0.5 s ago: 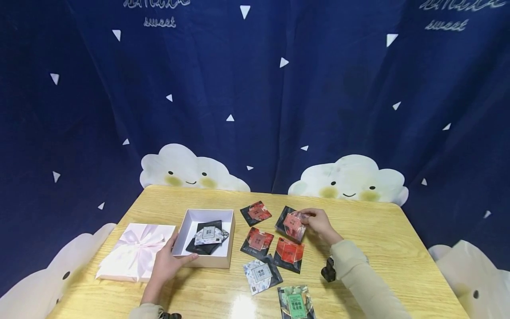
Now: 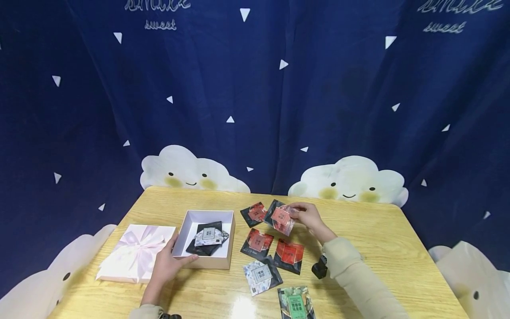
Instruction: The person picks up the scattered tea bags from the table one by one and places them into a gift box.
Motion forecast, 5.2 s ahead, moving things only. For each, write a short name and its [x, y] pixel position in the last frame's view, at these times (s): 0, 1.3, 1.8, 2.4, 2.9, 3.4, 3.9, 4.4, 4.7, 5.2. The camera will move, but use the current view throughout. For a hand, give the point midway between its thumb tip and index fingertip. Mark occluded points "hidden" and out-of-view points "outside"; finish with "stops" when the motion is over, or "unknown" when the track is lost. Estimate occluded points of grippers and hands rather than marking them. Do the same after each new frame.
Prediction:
red and black tea bag: [280, 217] [227, 218] [210, 229] [202, 247] stops
right hand: [292, 210] [240, 210] [224, 218] [227, 222] [237, 223] [254, 226] [273, 233] [292, 239] [299, 244] [302, 253]

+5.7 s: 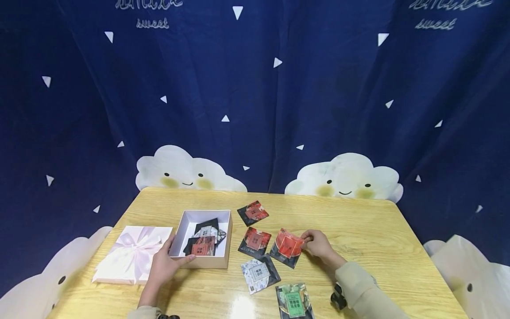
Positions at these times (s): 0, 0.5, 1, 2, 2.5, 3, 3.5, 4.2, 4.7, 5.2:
bright red and black tea bag: [287, 248] [291, 238] [286, 232] [257, 217] [240, 213] [217, 225] [214, 240] stops
right hand: [304, 243] [311, 232] [306, 227] [277, 211] [259, 208] [236, 219] [233, 219] [251, 221] [263, 234] [277, 246]

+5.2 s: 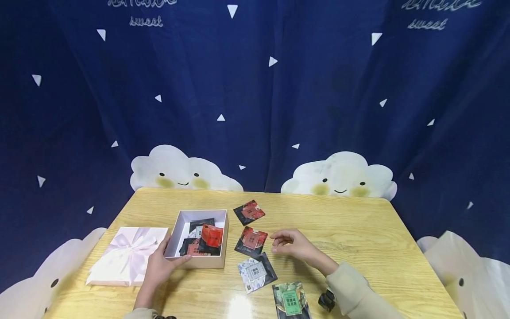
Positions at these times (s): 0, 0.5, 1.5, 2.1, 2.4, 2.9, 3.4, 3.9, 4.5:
green and black tea bag: [291, 302] [291, 302] [291, 303] [291, 296] [291, 286] [288, 277] [279, 265] [262, 246] [240, 226]
right hand: [274, 244] [288, 263] [292, 289] [295, 283] [298, 266] [298, 259] [290, 249] [275, 232] [255, 215]

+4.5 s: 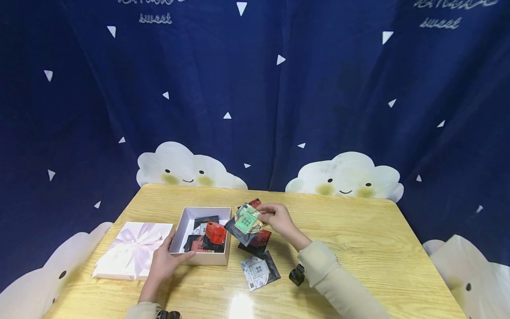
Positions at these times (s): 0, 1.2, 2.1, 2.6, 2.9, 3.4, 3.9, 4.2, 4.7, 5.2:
green and black tea bag: [244, 224] [212, 233] [209, 242] stops
red and black tea bag: [257, 242] [257, 242] [257, 242] [257, 242] [257, 242] [256, 239] [256, 239] [256, 234] [257, 228] [256, 221]
right hand: [259, 213] [225, 221] [243, 224] [258, 230] [265, 235] [267, 239] [270, 236] [271, 231] [273, 222] [274, 218]

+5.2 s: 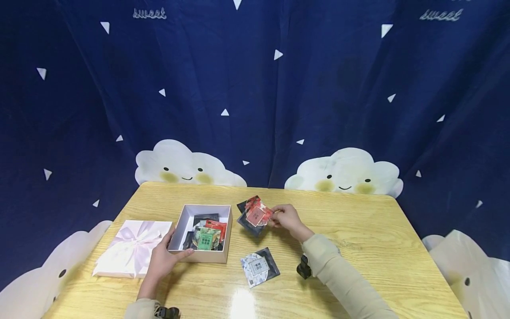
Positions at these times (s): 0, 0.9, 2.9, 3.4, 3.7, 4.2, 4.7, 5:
red and black tea bag: [255, 218] [231, 212] [205, 231] stops
right hand: [273, 215] [248, 208] [261, 244] [266, 251] [268, 254] stops

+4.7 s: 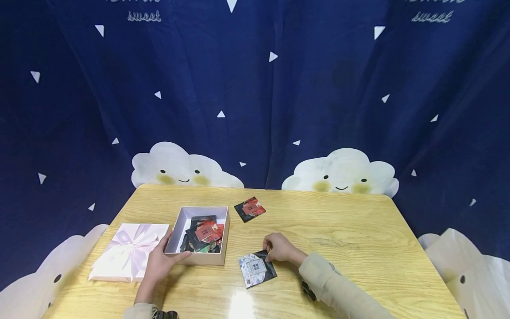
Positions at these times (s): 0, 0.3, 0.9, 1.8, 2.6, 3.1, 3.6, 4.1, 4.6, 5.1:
white and black tea bag: [257, 269] [257, 270] [257, 260] [240, 226] [211, 235] stops
right hand: [268, 256] [267, 256] [269, 245] [256, 216] [234, 217] [251, 205] [255, 207] [261, 206] [264, 201] [257, 201]

